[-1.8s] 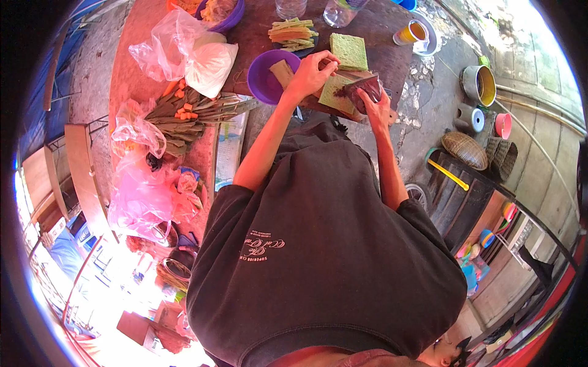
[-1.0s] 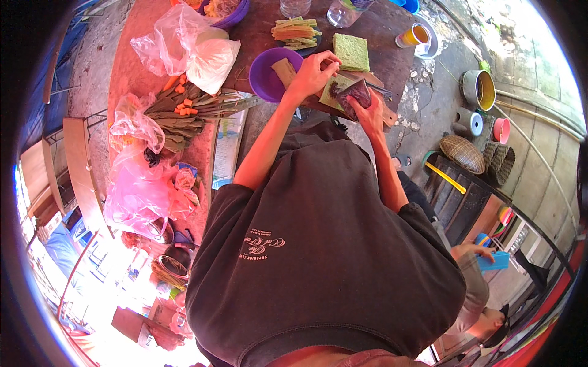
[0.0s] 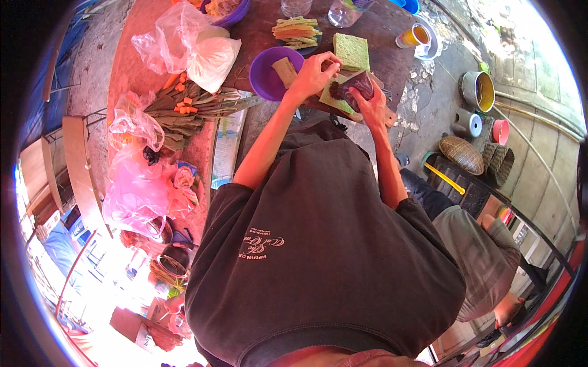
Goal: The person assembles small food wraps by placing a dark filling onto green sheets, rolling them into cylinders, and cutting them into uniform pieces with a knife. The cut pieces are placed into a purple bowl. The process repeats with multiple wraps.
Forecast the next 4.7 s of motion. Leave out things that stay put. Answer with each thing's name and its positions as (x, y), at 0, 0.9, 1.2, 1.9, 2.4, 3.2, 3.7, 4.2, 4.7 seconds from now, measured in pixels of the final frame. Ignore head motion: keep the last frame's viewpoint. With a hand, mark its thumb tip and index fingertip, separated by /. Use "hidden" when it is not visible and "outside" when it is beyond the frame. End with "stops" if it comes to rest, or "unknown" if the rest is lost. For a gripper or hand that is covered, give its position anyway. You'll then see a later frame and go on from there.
plastic bag of chocolate sprinkles: (357, 89) (368, 106) (370, 103) (344, 88) (241, 29) (263, 43) stops
left hand: (338, 65)/(339, 66) (339, 71)/(341, 70) (351, 84)/(360, 78) (343, 65)/(344, 65) (241, 22)/(242, 24) (254, 39)/(244, 36) (260, 28)/(255, 22) (338, 64)/(343, 61) (335, 64)/(338, 60)
right hand: (351, 89)/(358, 80) (376, 98)/(361, 94) (379, 94)/(363, 90) (360, 69)/(326, 74) (357, 71)/(353, 64) (325, 111)/(335, 83) (323, 114)/(337, 84) (352, 92)/(350, 84) (345, 89)/(345, 78)

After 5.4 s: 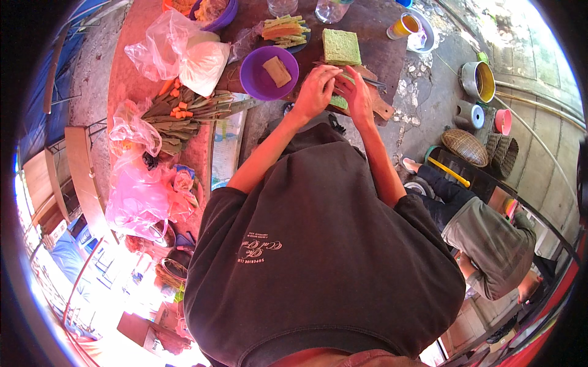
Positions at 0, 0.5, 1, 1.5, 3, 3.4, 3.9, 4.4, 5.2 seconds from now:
left hand: (334, 81)/(341, 71) (344, 108)/(356, 85) (329, 85)/(331, 80) (327, 83)/(330, 76) (323, 81)/(327, 67) (321, 80)/(328, 66) (322, 78)/(329, 66) (326, 78)/(332, 67) (326, 90)/(333, 71)
right hand: (359, 74)/(345, 67) (391, 81)/(357, 78) (353, 89)/(353, 80) (343, 87)/(346, 78) (357, 98)/(358, 93) (351, 88)/(355, 76) (351, 86)/(354, 77) (358, 85)/(357, 74) (357, 87)/(357, 77)

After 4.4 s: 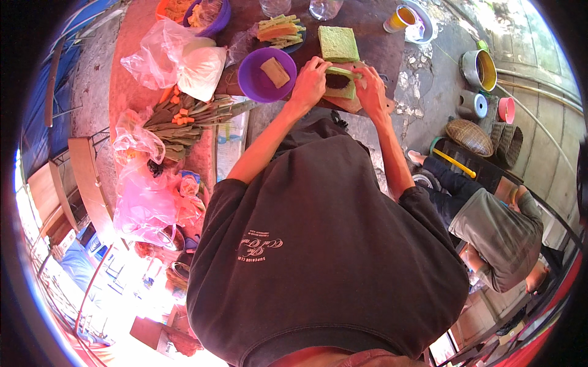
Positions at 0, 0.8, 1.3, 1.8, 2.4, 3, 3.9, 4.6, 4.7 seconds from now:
left hand: (324, 76)/(330, 65) (325, 88)/(332, 68) (325, 97)/(332, 76) (325, 97)/(331, 84) (324, 99)/(329, 91) (324, 100)/(328, 93) (324, 101)/(336, 89) (325, 106)/(337, 87) (327, 107)/(337, 86)
right hand: (358, 81)/(356, 69) (357, 83)/(356, 73) (356, 88)/(355, 80) (355, 97)/(354, 90) (353, 102)/(352, 94) (352, 103)/(350, 95) (343, 106)/(343, 92) (331, 110)/(340, 84) (330, 110)/(340, 84)

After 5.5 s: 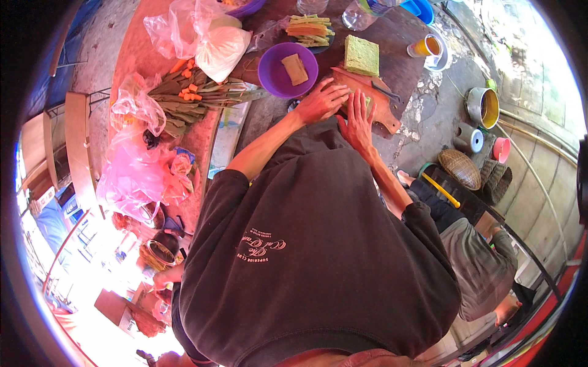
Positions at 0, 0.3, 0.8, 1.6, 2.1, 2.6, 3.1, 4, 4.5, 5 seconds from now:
green bread slice: (350, 97) (350, 97) (351, 96) (352, 93) (347, 94) (344, 90) (339, 91) stops
black-handled knife: (369, 83) (369, 83) (369, 83) (369, 83) (366, 82) (371, 99) (364, 107) (366, 109) (364, 106) (362, 106)
left hand: (337, 109)/(349, 95) (338, 108)/(347, 98) (339, 108)/(354, 93) (344, 106)/(357, 91) (338, 105)/(357, 91) (337, 102)/(351, 87) (340, 103)/(351, 87) (352, 119)/(356, 92) (330, 109)/(354, 90) (331, 111)/(354, 89)
right hand: (337, 117)/(352, 93) (338, 116)/(351, 92) (343, 122)/(355, 97) (348, 123)/(352, 101) (374, 92)/(376, 83) (377, 111)/(377, 103) (367, 116)/(364, 111) (366, 125)/(366, 104) stops

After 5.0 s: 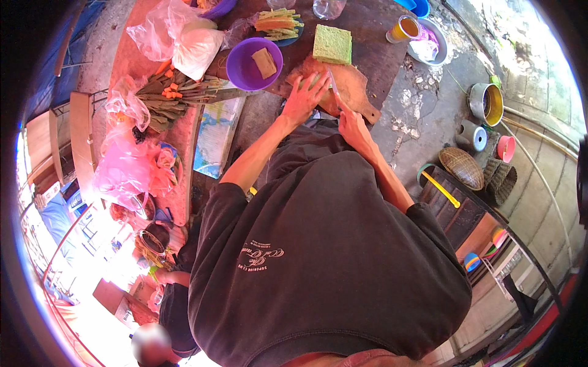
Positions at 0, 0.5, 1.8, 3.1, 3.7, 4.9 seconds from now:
black-handled knife: (336, 96) (337, 97) (339, 94) (337, 94) (338, 96) (362, 103)
left hand: (309, 103)/(330, 80) (310, 97)/(329, 79) (309, 98)/(332, 77) (310, 95)/(332, 76) (311, 93)/(331, 76) (328, 103)/(332, 71)
right hand: (343, 115)/(339, 92) (343, 114)/(337, 93) (346, 122)/(341, 93) (341, 114)/(338, 92) (343, 113)/(336, 94) (361, 117)/(366, 103)

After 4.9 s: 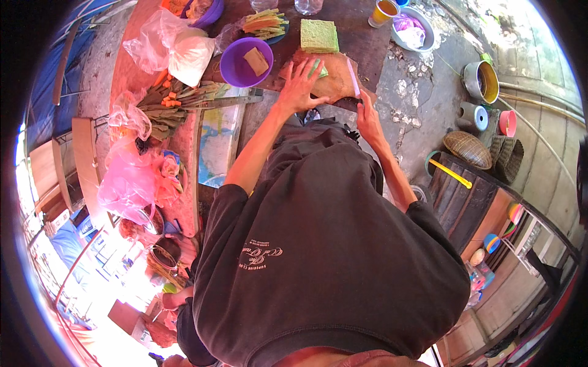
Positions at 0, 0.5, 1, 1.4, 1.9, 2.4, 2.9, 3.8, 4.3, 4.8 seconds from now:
black-handled knife: (356, 90) (356, 91) (352, 88) (342, 88) (343, 88) (347, 86) (336, 85) stops
left hand: (324, 94)/(322, 62) (314, 83)/(315, 63) (318, 78)/(305, 60) (311, 88)/(313, 68) (302, 87)/(321, 71) (315, 87)/(323, 67) (322, 89)/(323, 68) (323, 89)/(323, 68) (326, 104)/(334, 71) (313, 104)/(332, 78)
right hand: (358, 104)/(361, 89) (357, 104)/(358, 94) (354, 102)/(356, 91) (348, 104)/(347, 93) (348, 102)/(347, 89) (351, 102)/(352, 88) (342, 107)/(339, 87) (340, 111)/(337, 87) (336, 112)/(334, 88) (339, 108)/(335, 90)

